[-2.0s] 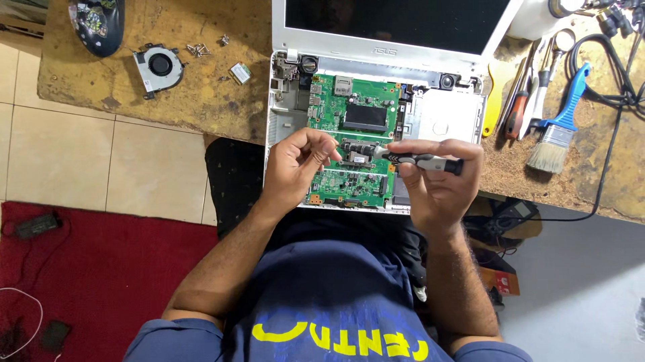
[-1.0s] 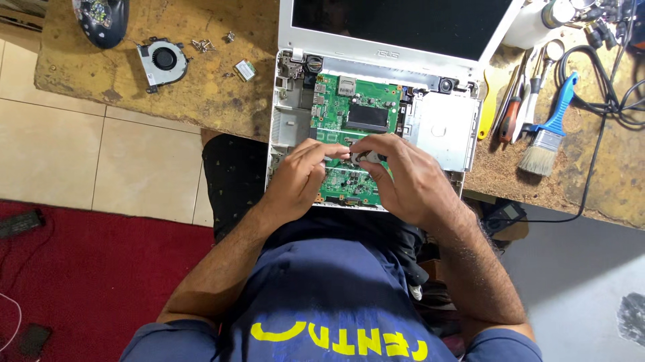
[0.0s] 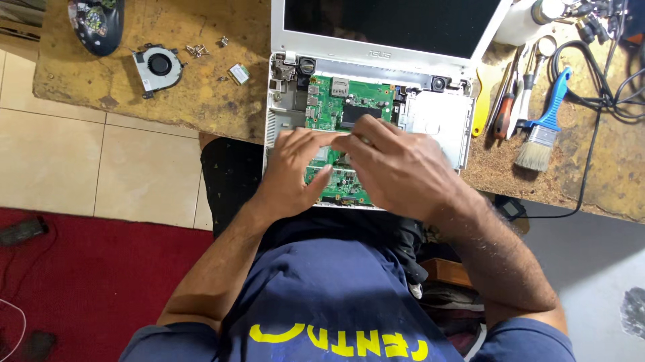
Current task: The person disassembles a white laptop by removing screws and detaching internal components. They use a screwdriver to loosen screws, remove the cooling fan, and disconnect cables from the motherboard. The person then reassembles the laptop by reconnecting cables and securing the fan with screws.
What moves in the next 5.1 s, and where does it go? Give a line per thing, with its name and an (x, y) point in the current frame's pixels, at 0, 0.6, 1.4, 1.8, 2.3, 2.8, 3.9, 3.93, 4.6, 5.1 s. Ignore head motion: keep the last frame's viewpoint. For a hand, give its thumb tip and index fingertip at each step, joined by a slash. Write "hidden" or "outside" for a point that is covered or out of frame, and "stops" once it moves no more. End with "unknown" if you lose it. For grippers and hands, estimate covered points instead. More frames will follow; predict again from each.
black and silver screwdriver: hidden hidden hidden hidden (408, 150) (433, 153) (405, 152) (405, 152) (363, 134) (355, 133)
left hand: (332, 164)/(343, 140) (326, 160)/(335, 138) (327, 162)/(329, 118) (324, 162)/(332, 126) (225, 96)/(227, 88) (219, 78)/(220, 75) (339, 140)/(337, 140) (339, 140)/(336, 140) (334, 147)/(339, 139) (335, 147)/(338, 141)
right hand: (351, 158)/(351, 155) (348, 161)/(345, 155) (347, 161)/(343, 155) (346, 163)/(340, 154) (397, 154)/(406, 144) (430, 156)/(459, 137) (404, 155)/(435, 146) (403, 154)/(434, 145) (360, 134)/(361, 127) (353, 134)/(352, 131)

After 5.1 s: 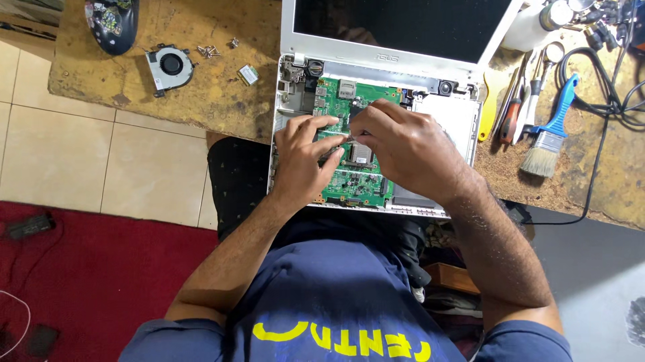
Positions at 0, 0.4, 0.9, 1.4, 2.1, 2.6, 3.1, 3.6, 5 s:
black and silver screwdriver: (360, 135) (359, 128) (360, 134) hidden hidden hidden hidden hidden (439, 154)
left hand: (339, 148)/(343, 143) (340, 150)/(345, 140) (342, 150)/(346, 140) (343, 149)/(345, 139) (342, 149)/(346, 137) (341, 150)/(343, 140) (341, 150)/(344, 139) (338, 149)/(340, 130) (368, 149)/(367, 151)
right hand: (358, 136)/(357, 132) (356, 136)/(361, 123) (362, 143)/(356, 126) (359, 137)/(358, 130) (349, 136)/(348, 123) (358, 134)/(356, 129) (361, 136)/(356, 125) (355, 138)/(347, 126) (441, 154)/(475, 140)

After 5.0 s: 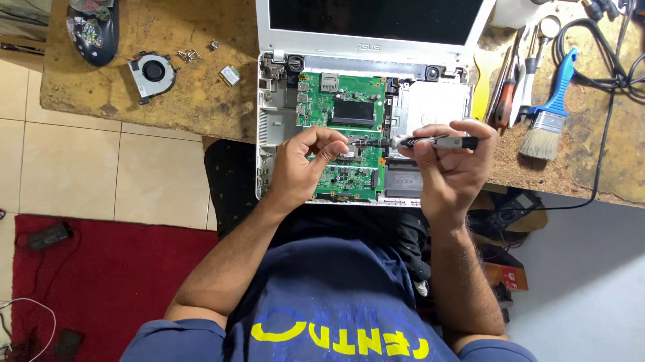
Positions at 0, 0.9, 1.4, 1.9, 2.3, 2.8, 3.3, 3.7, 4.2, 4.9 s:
black and silver screwdriver: (419, 143) (423, 146) (419, 151) (418, 151) (417, 153) (415, 155) (401, 157) (396, 159) hidden hidden
left hand: (348, 143)/(348, 144) (351, 147)/(353, 144) (350, 151)/(351, 151) (348, 153)/(350, 154) (346, 154)/(350, 157) (347, 152)/(356, 149) (342, 150)/(356, 131) stops
right hand: (421, 144)/(456, 127) (421, 147)/(454, 133) (417, 154)/(447, 138) (417, 153)/(443, 135) (415, 156)/(445, 136) (410, 155)/(433, 137) (392, 157)/(394, 144) (387, 162)/(382, 150) (378, 167)/(374, 160) (387, 173)/(375, 162)

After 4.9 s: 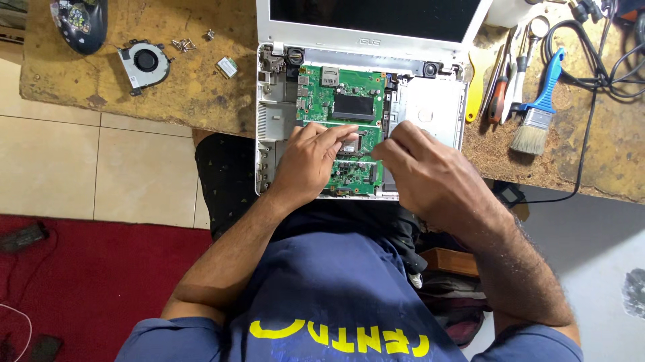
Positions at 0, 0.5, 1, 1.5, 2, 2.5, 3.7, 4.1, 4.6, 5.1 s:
black and silver screwdriver: hidden hidden hidden hidden hidden (389, 155) (441, 116) (431, 127) (427, 115) (427, 115)
green laptop motherboard: (341, 122) (341, 122) (341, 122) (341, 122) (341, 122) (341, 122) (341, 122) (340, 132) (343, 122) (354, 126)
left hand: (340, 144)/(357, 127) (340, 144)/(356, 127) (338, 144)/(355, 128) (337, 145)/(354, 127) (338, 144)/(355, 128) (339, 144)/(357, 127) (315, 134)/(316, 107) (309, 135)/(302, 113) (299, 128)/(281, 87) (286, 126)/(283, 126)
right hand: (390, 167)/(378, 156) (384, 169)/(386, 158) (387, 160)/(386, 160) (382, 153)/(386, 149) (378, 155)/(378, 147) (384, 154)/(380, 138) (427, 119)/(454, 67) (419, 129)/(438, 84) (389, 134)/(389, 121) (444, 127)/(392, 118)

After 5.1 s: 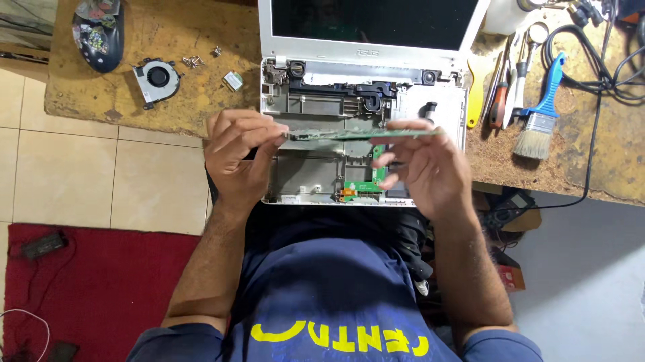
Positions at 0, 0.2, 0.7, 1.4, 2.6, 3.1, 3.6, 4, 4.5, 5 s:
green laptop motherboard: (353, 134) (329, 160) (303, 155) (306, 144) (303, 140) (315, 135) (317, 139) (312, 138) stops
left hand: (287, 135)/(285, 135) (277, 145)/(278, 147) (256, 151)/(259, 146) (259, 154)/(263, 144) (268, 146)/(257, 121) (320, 142)/(322, 114) (341, 151)/(338, 106) stops
right hand: (440, 133)/(390, 125) (405, 156)/(371, 148) (355, 187)/(345, 160) (350, 176)/(341, 148) (345, 172)/(350, 135) (340, 172)/(344, 134) (358, 85)/(359, 84) (364, 86)/(361, 88) (355, 86)/(355, 87) (354, 83)/(356, 85)

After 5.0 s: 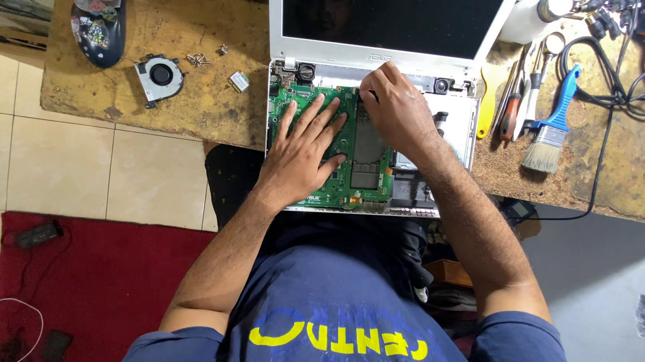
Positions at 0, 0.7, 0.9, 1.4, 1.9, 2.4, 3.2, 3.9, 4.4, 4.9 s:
green laptop motherboard: (321, 147) (320, 146) (324, 149) (327, 152) (330, 159) (333, 139) stops
small wireless card: (239, 80) (239, 80) (239, 80) (239, 80) (239, 80) (241, 79) (364, 139) (401, 120) (372, 107) (365, 109)
left hand: (345, 157)/(346, 114) (346, 157)/(346, 114) (346, 159)/(347, 114) (345, 157)/(345, 114) (329, 146)/(332, 123) (251, 88)/(233, 71) (362, 151)/(365, 121) (366, 108)/(364, 101) (366, 144)/(363, 146) (370, 142)/(363, 145)
right hand: (366, 89)/(367, 90) (367, 93)/(367, 91) (362, 90)/(362, 84) (361, 84)/(361, 87) (362, 95)/(361, 82) (409, 130)/(415, 110) (365, 155)/(368, 137) (391, 129)/(399, 105) (377, 117)/(373, 93) (367, 124)/(365, 100)

